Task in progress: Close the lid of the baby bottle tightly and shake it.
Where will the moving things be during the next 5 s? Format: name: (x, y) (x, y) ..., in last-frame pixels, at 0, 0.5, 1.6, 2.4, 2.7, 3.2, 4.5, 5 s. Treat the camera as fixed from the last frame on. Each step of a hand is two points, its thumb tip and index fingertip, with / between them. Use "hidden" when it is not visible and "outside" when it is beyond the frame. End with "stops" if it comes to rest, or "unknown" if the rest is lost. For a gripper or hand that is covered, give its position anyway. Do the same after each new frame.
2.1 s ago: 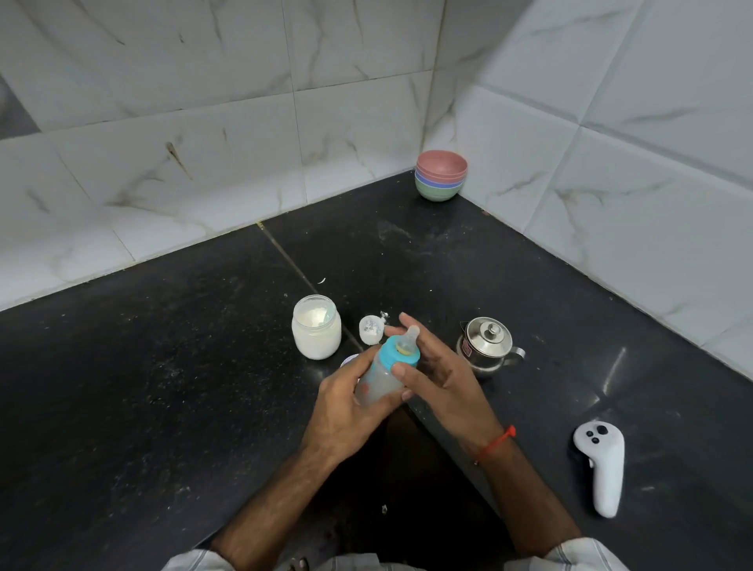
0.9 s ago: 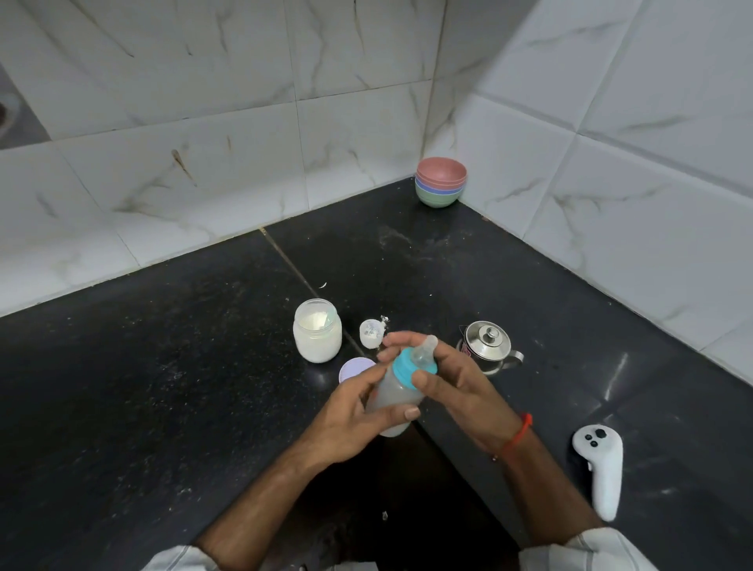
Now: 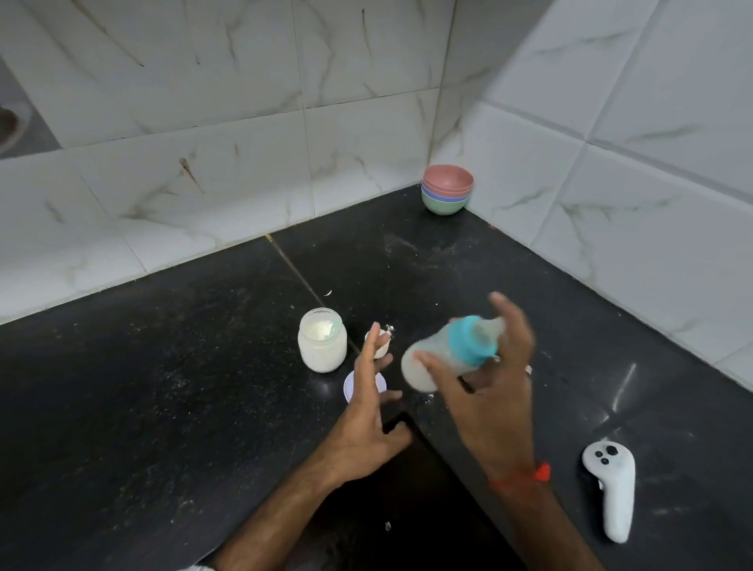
baby bottle with blue collar: (451, 350) (440, 343) (457, 345) (490, 319) (469, 328) (458, 341) (452, 334) (495, 309)
left hand: (404, 429)/(380, 329) (368, 396)/(378, 342) (373, 381)/(379, 344) (353, 325)/(377, 330) (373, 331)/(376, 332) (366, 330)/(373, 331) (372, 337)/(376, 330) (370, 337)/(374, 330)
right hand: (423, 358)/(493, 298) (415, 346)/(463, 285) (430, 353)/(475, 311) (455, 329)/(553, 282) (443, 333)/(528, 276) (439, 340)/(506, 282) (425, 339)/(470, 276) (451, 320)/(538, 271)

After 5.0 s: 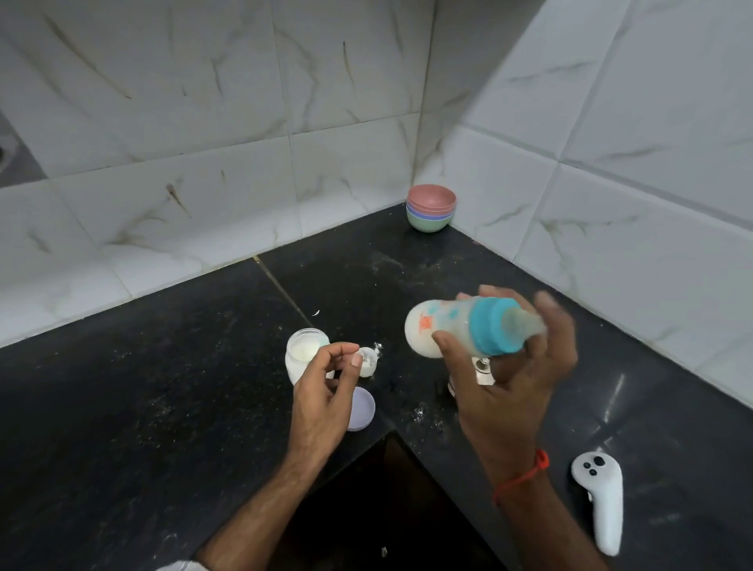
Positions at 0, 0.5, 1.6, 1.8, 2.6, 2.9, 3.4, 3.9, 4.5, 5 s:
baby bottle with blue collar: (471, 326) (434, 346) (431, 343) (481, 324) (446, 325) (443, 330) (495, 306) (496, 306) (466, 315) (444, 344)
left hand: (355, 357)/(358, 349) (362, 358)/(365, 350) (364, 360)/(368, 350) (367, 355)/(369, 344) (364, 342)/(366, 330) (367, 347)/(369, 336) (369, 344)/(371, 334) (368, 343)/(370, 333) (370, 343)/(372, 332) (373, 347)/(375, 336)
right hand: (431, 338)/(507, 290) (412, 351)/(476, 290) (406, 349)/(456, 296) (440, 335)/(539, 293) (425, 327)/(493, 262) (423, 334)/(480, 268) (460, 314)/(554, 269) (462, 318)/(564, 273) (438, 324)/(516, 267) (419, 351)/(466, 293)

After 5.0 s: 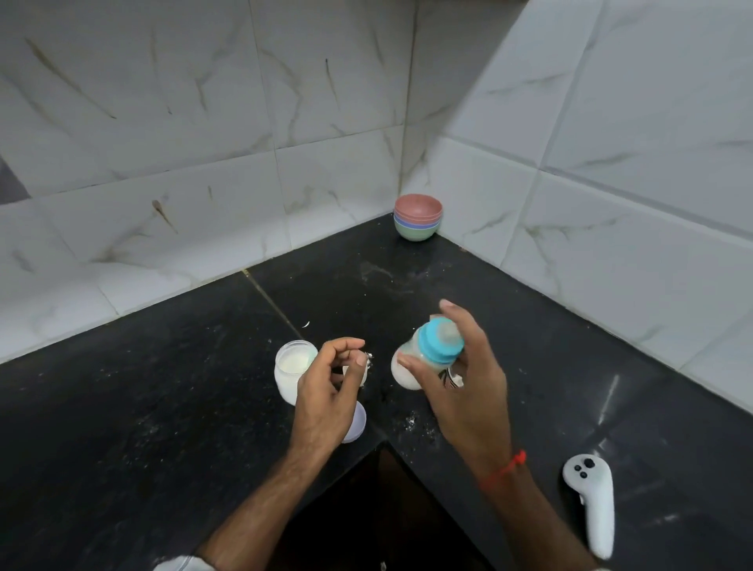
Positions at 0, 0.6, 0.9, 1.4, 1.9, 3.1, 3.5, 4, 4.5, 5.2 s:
baby bottle with blue collar: (427, 352) (419, 349) (420, 334) (458, 301) (426, 336) (419, 338) (406, 342) (458, 314) (457, 310) (464, 306)
left hand: (360, 357)/(362, 346) (358, 352)/(360, 341) (356, 347)/(358, 337) (356, 348)/(357, 336) (359, 353)/(362, 340) (364, 350)/(387, 338) (358, 329)/(413, 354) (337, 331)/(346, 324) (348, 336)/(353, 327) (348, 335)/(352, 324)
right hand: (403, 359)/(446, 301) (401, 353)/(439, 294) (402, 339)/(439, 281) (428, 315)/(516, 258) (404, 341)/(452, 276) (420, 326)/(464, 276) (388, 357)/(441, 274) (412, 329)/(490, 273) (419, 328)/(504, 264) (418, 320)/(505, 268)

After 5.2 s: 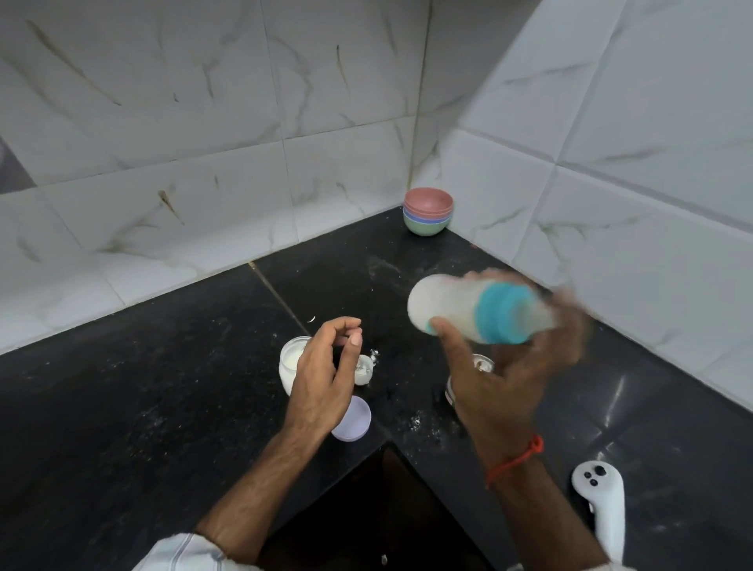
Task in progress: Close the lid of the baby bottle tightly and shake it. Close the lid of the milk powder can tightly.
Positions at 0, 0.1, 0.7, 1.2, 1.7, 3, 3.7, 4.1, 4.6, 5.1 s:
baby bottle with blue collar: (478, 310) (421, 350) (428, 315) (416, 314) (410, 323) stops
glass milk powder jar: (292, 363) (292, 363) (292, 363) (292, 363) (292, 363) (298, 368) (347, 394) (361, 413) (363, 420) (361, 429)
lavender jar lid: (352, 418) (352, 418) (352, 418) (352, 418) (352, 418) (356, 392) (362, 375) (377, 397) (383, 404) (378, 415)
left hand: (355, 334)/(359, 323) (357, 335)/(361, 323) (344, 339)/(351, 333) (343, 324)/(351, 320) (332, 335)/(341, 332) (325, 381)/(287, 343) (380, 423)/(328, 333) (396, 448)/(339, 344) (394, 461)/(346, 351) (389, 472)/(356, 375)
right hand: (428, 323)/(526, 272) (398, 356)/(438, 290) (434, 308)/(465, 265) (403, 322)/(420, 268) (404, 330)/(412, 299) (340, 409)/(346, 369) (355, 400)/(377, 343) (358, 401)/(382, 364) (359, 426)/(371, 364) (350, 424)/(385, 391)

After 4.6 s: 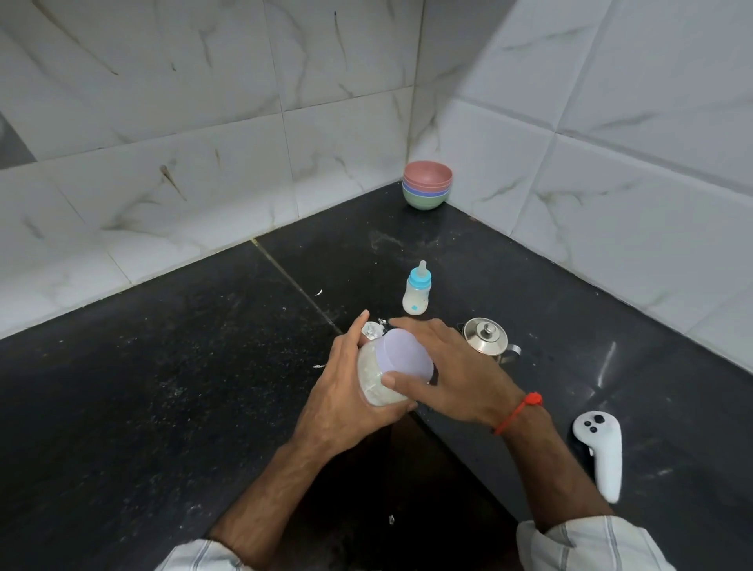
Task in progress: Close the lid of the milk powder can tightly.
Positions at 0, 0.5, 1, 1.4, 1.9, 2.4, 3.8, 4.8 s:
glass milk powder jar: (386, 373) (384, 382) (385, 372) (387, 371) (384, 372) (379, 366) (389, 393) (379, 344)
lavender jar lid: (405, 357) (400, 368) (407, 360) (418, 349) (407, 362) (400, 352) (410, 383) (387, 326)
left hand: (416, 410)/(365, 311) (412, 420)/(376, 334) (409, 407)/(383, 329) (404, 407)/(385, 334) (410, 410)/(386, 333) (407, 399)/(380, 325) (413, 435)/(406, 345) (407, 374)/(367, 308)
right hand: (384, 377)/(390, 323) (375, 375)/(403, 348) (407, 387)/(386, 330) (426, 378)/(400, 326) (407, 390)/(385, 333) (403, 365)/(393, 318) (386, 390)/(392, 343) (423, 327)/(432, 295)

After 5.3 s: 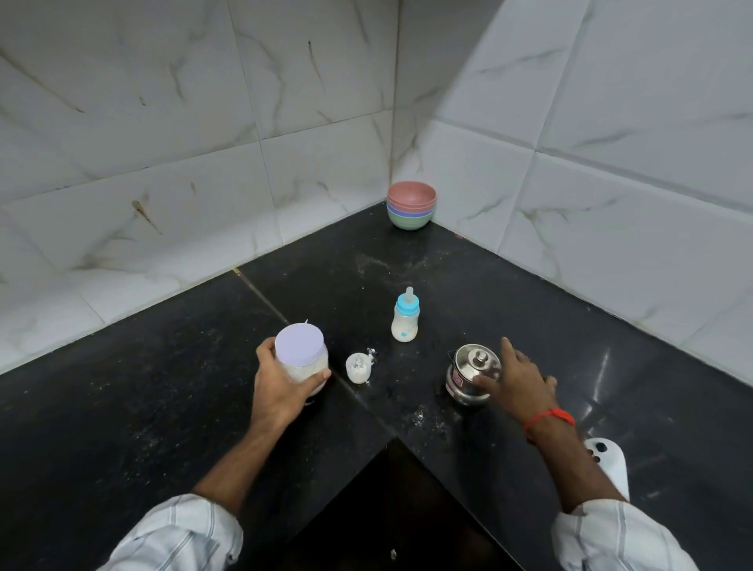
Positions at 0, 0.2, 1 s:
glass milk powder jar: (305, 365) (302, 354) (324, 334)
lavender jar lid: (299, 344) (295, 338) (320, 316)
small steel teapot: (473, 374) (467, 368) (432, 338)
left hand: (328, 374)/(278, 340) (326, 365)/(276, 334) (336, 355)/(294, 316)
right hand: (474, 374)/(504, 337) (472, 372)/(495, 341) (442, 339)/(454, 323)

